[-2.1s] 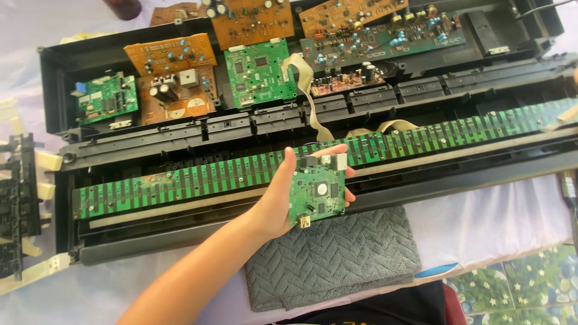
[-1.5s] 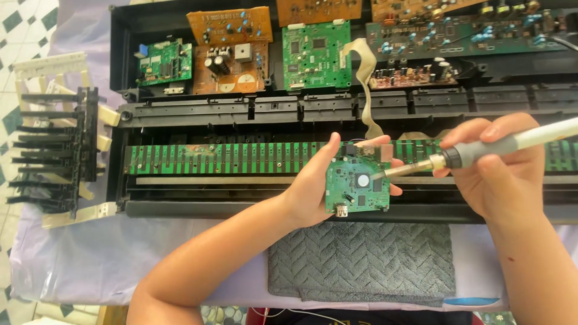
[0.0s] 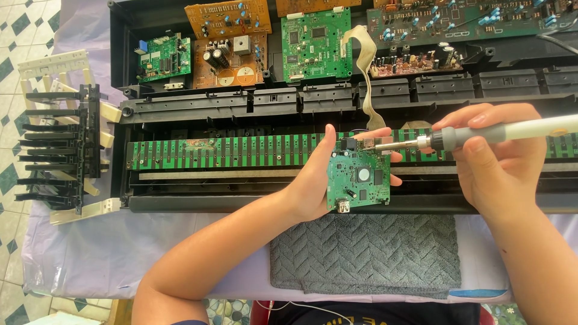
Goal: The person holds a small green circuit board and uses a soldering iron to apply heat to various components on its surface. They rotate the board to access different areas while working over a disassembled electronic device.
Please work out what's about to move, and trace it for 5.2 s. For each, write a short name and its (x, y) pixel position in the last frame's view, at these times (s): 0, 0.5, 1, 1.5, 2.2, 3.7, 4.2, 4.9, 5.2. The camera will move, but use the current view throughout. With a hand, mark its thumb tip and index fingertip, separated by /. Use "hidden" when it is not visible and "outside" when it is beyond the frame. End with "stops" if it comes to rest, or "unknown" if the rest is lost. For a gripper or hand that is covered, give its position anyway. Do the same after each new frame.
white and grey soldering iron: (488, 135) (482, 145) (486, 139) (501, 132) (490, 137) (473, 154) (479, 151) (472, 156) (470, 155)
left hand: (330, 124)/(392, 131) (325, 124)/(384, 125) (325, 124)/(381, 123) (326, 122)/(381, 124) (328, 122)/(384, 124) (330, 123)/(385, 126) (329, 123)/(387, 128) (327, 123)/(385, 124) (325, 122)/(383, 123)
right hand: (471, 140)/(478, 124) (459, 149)/(475, 133) (466, 141)/(483, 128) (481, 134)/(495, 121) (473, 141)/(479, 126) (455, 160)/(466, 142) (458, 157)/(468, 140) (457, 164)/(465, 146) (454, 164)/(463, 147)

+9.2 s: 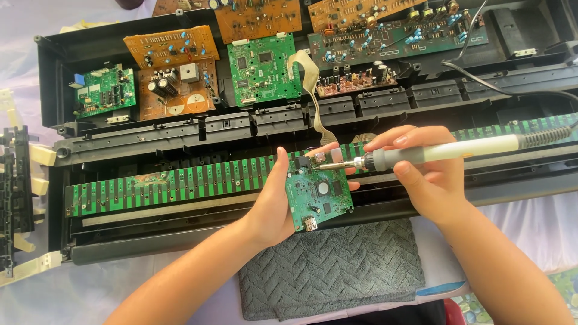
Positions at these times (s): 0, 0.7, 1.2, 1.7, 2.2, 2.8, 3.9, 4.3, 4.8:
white and grey soldering iron: (415, 155) (415, 158) (416, 158) (415, 161) (409, 172) (406, 172) (397, 194) stops
left hand: (281, 145)/(339, 144) (279, 146)/(338, 144) (281, 147)/(338, 144) (281, 147)/(337, 144) (280, 149)/(338, 143) (279, 149)/(337, 143) (277, 149)/(327, 139) (276, 149)/(330, 139) (276, 149)/(334, 140)
right hand: (401, 165)/(402, 147) (398, 167)/(400, 148) (405, 169)/(406, 150) (401, 171)/(404, 155) (391, 184)/(397, 172) (390, 184)/(394, 174) (377, 199)/(370, 199) stops

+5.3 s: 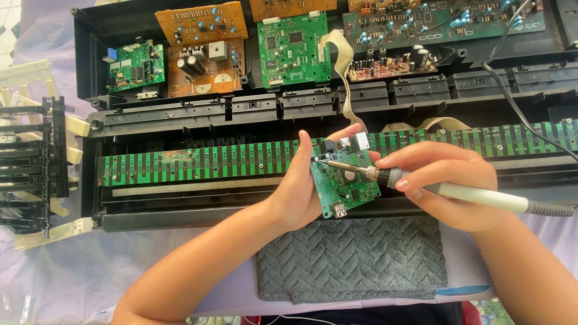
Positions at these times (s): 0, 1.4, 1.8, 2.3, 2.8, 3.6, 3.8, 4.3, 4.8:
white and grey soldering iron: (432, 185) (438, 179) (436, 184) (437, 183) (437, 182) (448, 172) stops
right hand: (409, 187)/(402, 189) (415, 177)/(408, 181) (414, 185)/(407, 186) (415, 181)/(407, 183) (415, 179)/(404, 183) (428, 168)/(421, 164) (427, 170)/(420, 167) stops

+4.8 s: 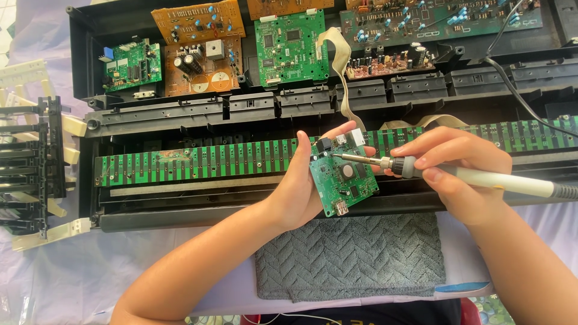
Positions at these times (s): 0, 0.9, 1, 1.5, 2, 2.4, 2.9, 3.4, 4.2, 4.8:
white and grey soldering iron: (447, 172) (446, 169) (446, 168) (449, 173) (451, 172) (448, 175) (452, 175) (447, 179) (452, 175) (439, 187)
right hand: (427, 168)/(421, 166) (426, 163)/(421, 162) (426, 164)/(421, 163) (432, 166)/(425, 166) (432, 164)/(426, 164) (428, 164)/(423, 166) (434, 164)/(429, 166) (430, 173)/(421, 173) (437, 169)/(428, 167) (424, 184)/(412, 184)

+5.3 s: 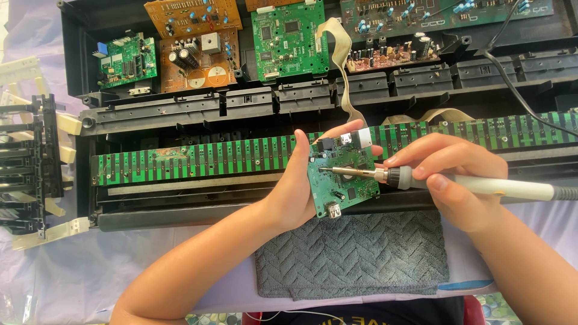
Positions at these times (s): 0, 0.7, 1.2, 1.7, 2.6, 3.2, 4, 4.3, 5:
white and grey soldering iron: (445, 182) (454, 177) (446, 180) (452, 174) (449, 178) (459, 171) (466, 167) (461, 169) (457, 170)
right hand: (432, 177)/(420, 176) (438, 170)/(426, 171) (432, 173)/(419, 174) (439, 169)/(425, 170) (436, 174)/(422, 176) (446, 163)/(432, 166) (455, 155)/(445, 159) (451, 157)/(441, 161) (447, 161)/(436, 164)

